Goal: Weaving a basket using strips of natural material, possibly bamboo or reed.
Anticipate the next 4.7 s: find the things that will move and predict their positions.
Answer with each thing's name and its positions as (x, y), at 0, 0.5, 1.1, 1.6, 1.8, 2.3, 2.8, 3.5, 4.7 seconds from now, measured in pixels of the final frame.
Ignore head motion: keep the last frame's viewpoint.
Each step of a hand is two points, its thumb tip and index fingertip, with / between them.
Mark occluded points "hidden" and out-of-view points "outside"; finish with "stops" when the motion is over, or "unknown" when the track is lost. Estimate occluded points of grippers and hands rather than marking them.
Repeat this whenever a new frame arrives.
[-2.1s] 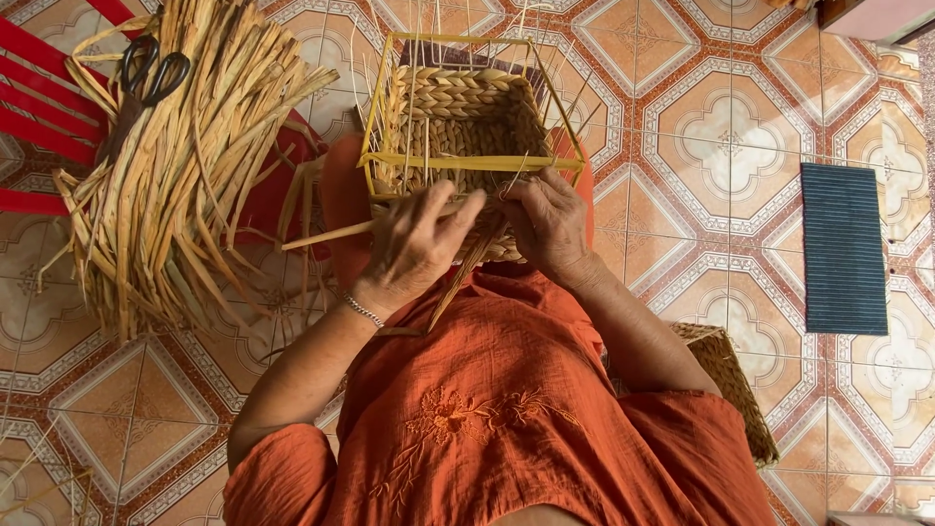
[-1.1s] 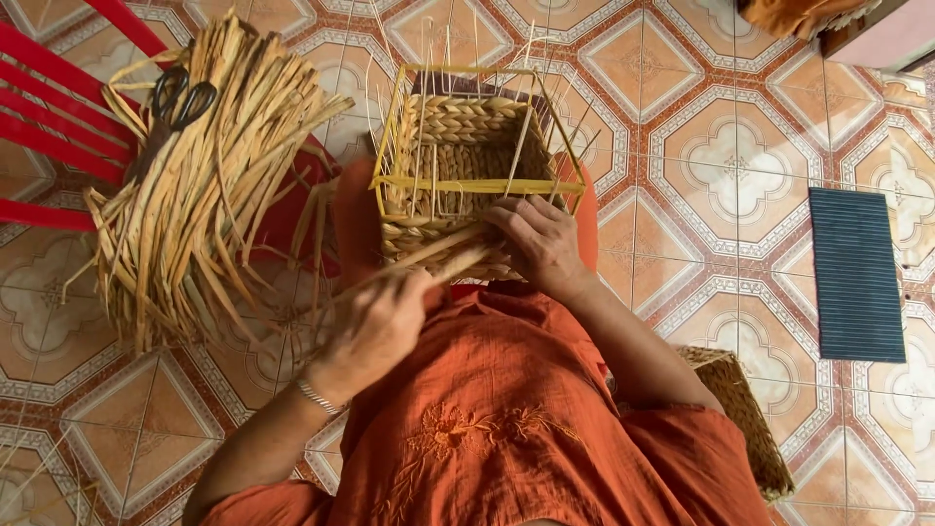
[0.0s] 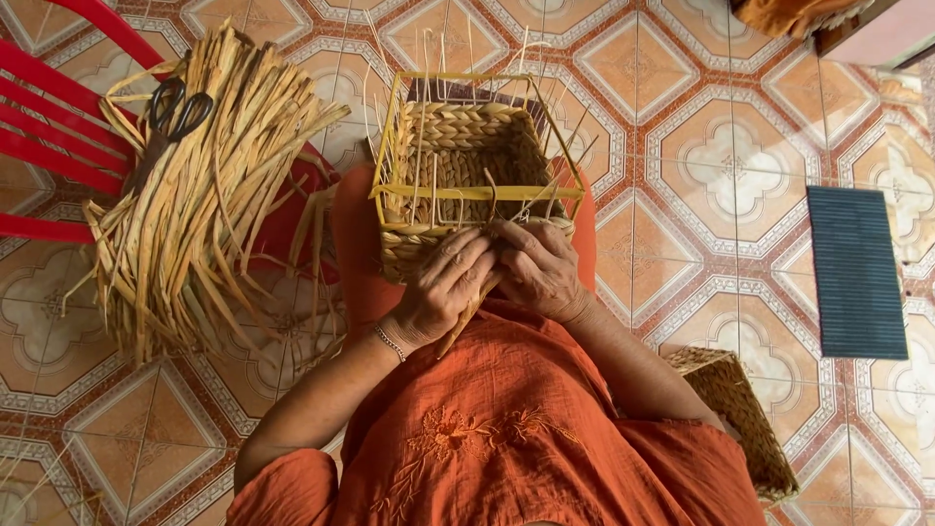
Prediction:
left hand: (489, 268)/(489, 251) (390, 194)/(399, 207) (487, 233)/(503, 233) (487, 237)/(497, 236) (487, 236)/(490, 235) (434, 61)/(426, 54) (477, 217)/(460, 209) (443, 209)/(459, 198) (399, 155)/(381, 185)
right hand: (490, 260)/(508, 255) (498, 260)/(508, 256) (504, 271)/(502, 254) (490, 270)/(507, 254) (492, 270)/(507, 257) (494, 247)/(508, 247) (493, 248)/(515, 226) (530, 249)/(528, 237) (465, 226)/(459, 226)

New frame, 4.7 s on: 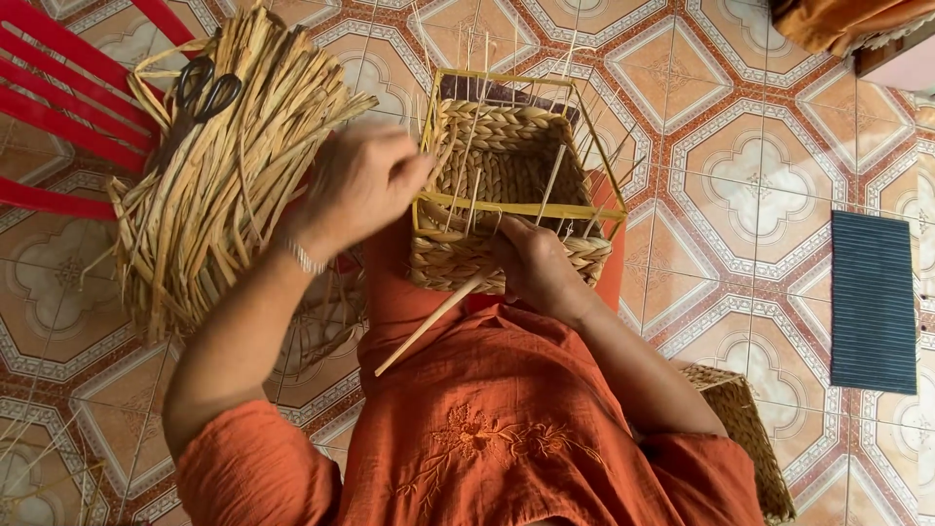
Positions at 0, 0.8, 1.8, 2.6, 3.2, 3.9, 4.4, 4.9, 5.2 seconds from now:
partly woven basket on yellow frame: (508, 184) (509, 179) (509, 173) (501, 161) (498, 176) (502, 171) (505, 174) stops
left hand: (437, 165)/(414, 192) (459, 255)/(451, 242) (528, 331)/(546, 315) (430, 226)/(452, 271) (479, 216)/(478, 202) (441, 223)/(434, 222) (459, 274)/(441, 246) (464, 264)/(464, 249) (455, 216)/(483, 184)
right hand: (492, 239)/(485, 237) (490, 241)/(484, 220) (553, 232)/(558, 227) (491, 265)/(491, 229) (509, 232)/(507, 220) (496, 232)/(493, 223) (496, 212)/(494, 200) (486, 234)/(487, 220) (493, 234)/(493, 224)

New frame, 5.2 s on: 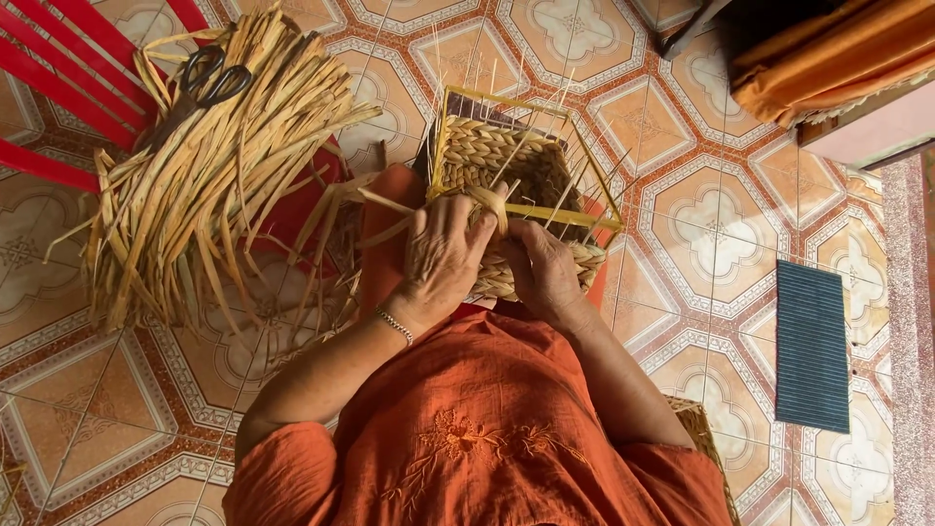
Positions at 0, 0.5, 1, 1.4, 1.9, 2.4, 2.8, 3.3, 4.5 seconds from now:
partly woven basket on yellow frame: (519, 190) (513, 189) (519, 185) (514, 188) (517, 190) (512, 193) (515, 191) (500, 186) (502, 185)
left hand: (466, 222)/(499, 192) (480, 214)/(484, 210) (472, 277)/(476, 254) (420, 239)/(417, 238) (434, 274)/(428, 229) (481, 213)/(475, 204) (442, 241)/(441, 228) (383, 189)/(384, 193) outside
right hand: (503, 241)/(505, 232) (494, 240)/(499, 230) (481, 230)/(482, 225) (485, 224)/(488, 231) (477, 228)/(466, 217) (477, 233)/(484, 225) (460, 225)/(457, 225) (456, 215)/(459, 222) (447, 224)/(447, 215)

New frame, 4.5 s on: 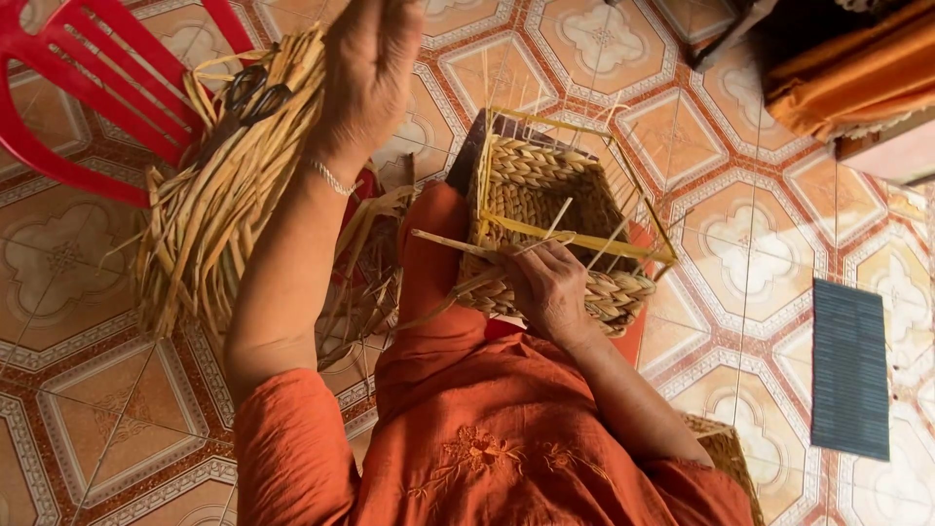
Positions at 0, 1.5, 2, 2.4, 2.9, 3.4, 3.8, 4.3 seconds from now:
long wide dried reed strip: hidden (361, 240) (365, 221) (385, 245) (340, 287) (418, 271) (431, 281) (424, 280)
left hand: (409, 17)/outside (496, 239)/(485, 240) (508, 246)/(497, 247) (484, 293)/(474, 263) (457, 224)/(459, 227) (474, 222)/(486, 213) (469, 224)/(475, 213) (428, 192)/(442, 201)
right hand: (505, 255)/(506, 247) (518, 259)/(522, 256) (521, 255)/(528, 250) (512, 232)/(520, 228) (497, 245)/(499, 229) (476, 259)/(494, 216) (464, 261)/(485, 229) (489, 247)/(485, 229)

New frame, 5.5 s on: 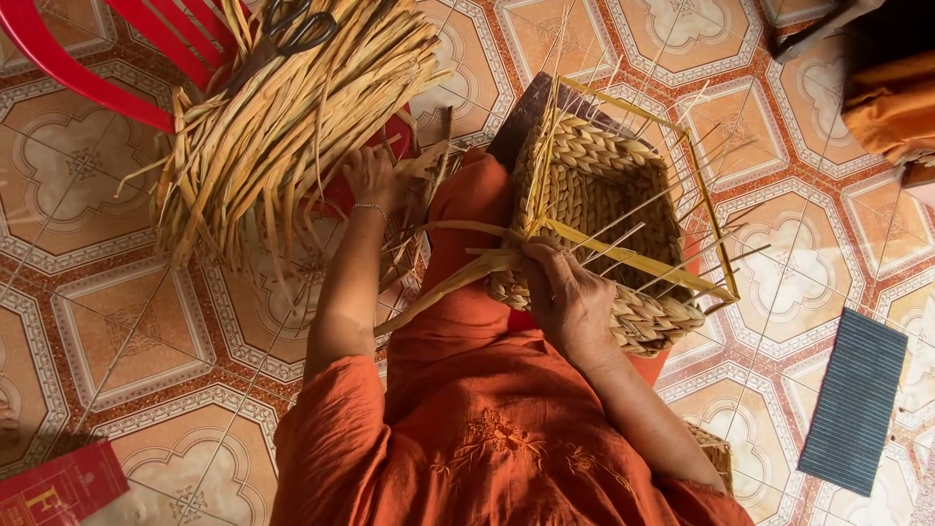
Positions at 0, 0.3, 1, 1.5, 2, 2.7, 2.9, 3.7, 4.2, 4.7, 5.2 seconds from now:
partly woven basket on yellow frame: (606, 219) (611, 230) (617, 227) (626, 224) (630, 223) (630, 223) (633, 227) (636, 229) (629, 228) (635, 227) (638, 228)
long wide dried reed strip: (435, 294) (438, 300) (447, 290) (460, 288) (480, 284) (508, 277) (516, 275) (485, 284) (482, 288) (476, 291) (526, 260)
narrow dried reed strip: hidden hidden hidden hidden (500, 338) (488, 275) (505, 195) (507, 235) (512, 238) hidden hidden
long bent dried reed strip: (409, 168) (418, 173) (198, 57) (230, 77) stops
left hand: (411, 175)/(385, 159) (408, 170)/(392, 163) (323, 113)/(312, 102) (361, 52)/(365, 57) (455, 363)/(466, 367) (489, 196)/(513, 213) (512, 209)/(492, 169) (531, 224)/(534, 228) (532, 239)/(538, 229) (539, 244)/(537, 243) (515, 266)/(526, 238)
right hand: (529, 258)/(532, 249) (530, 267)/(532, 256) (530, 268)/(535, 257) (536, 268)/(543, 254) (561, 326)/(542, 268) (528, 325)/(521, 317) (573, 297)/(576, 289) (559, 263)/(563, 245) (558, 266)/(560, 254) (555, 244)/(569, 248) (563, 247)/(573, 243)

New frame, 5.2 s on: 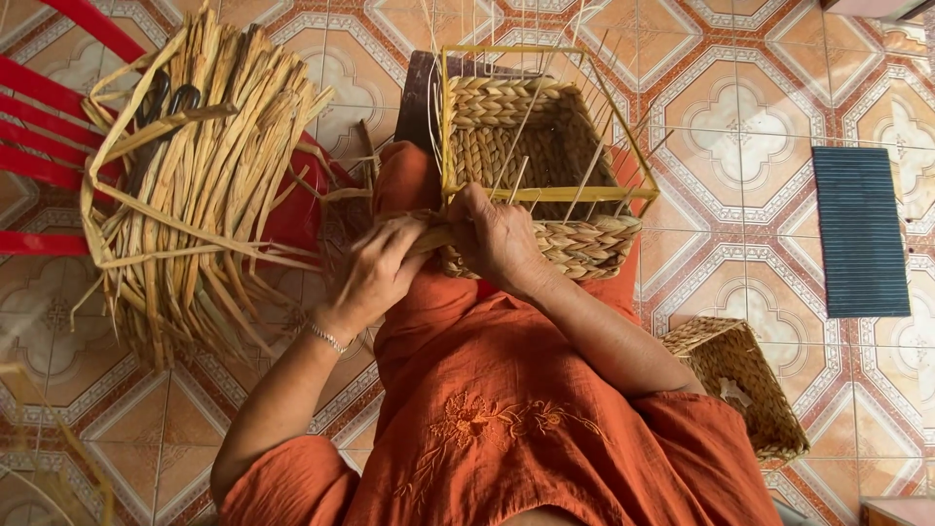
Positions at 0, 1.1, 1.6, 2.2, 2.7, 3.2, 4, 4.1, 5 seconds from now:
partly woven basket on yellow frame: (538, 167) (525, 128) (487, 178) (486, 188) (485, 181) (480, 193) (466, 194) (470, 193) (463, 183)
long wide dried reed strip: (431, 240) outside (484, 121) (483, 143) (475, 155) (497, 145) (454, 186) (440, 186) (462, 191)
left hand: (427, 250)/(424, 220) (362, 115)/(360, 99) (419, 221)/(395, 169) (406, 230)/(390, 204) (397, 230)/(378, 199) (551, 230)/(557, 224) (582, 232)/(588, 231) (580, 216)/(595, 194) (554, 265)/(542, 225)
right hand: (458, 214)/(462, 207) (736, 126)/(773, 153) (638, 192)/(638, 170) (633, 206)/(629, 183) (631, 202)/(629, 183) (625, 203)/(629, 194) (594, 209)/(601, 207) (606, 212)/(608, 204) (595, 184)/(598, 178)

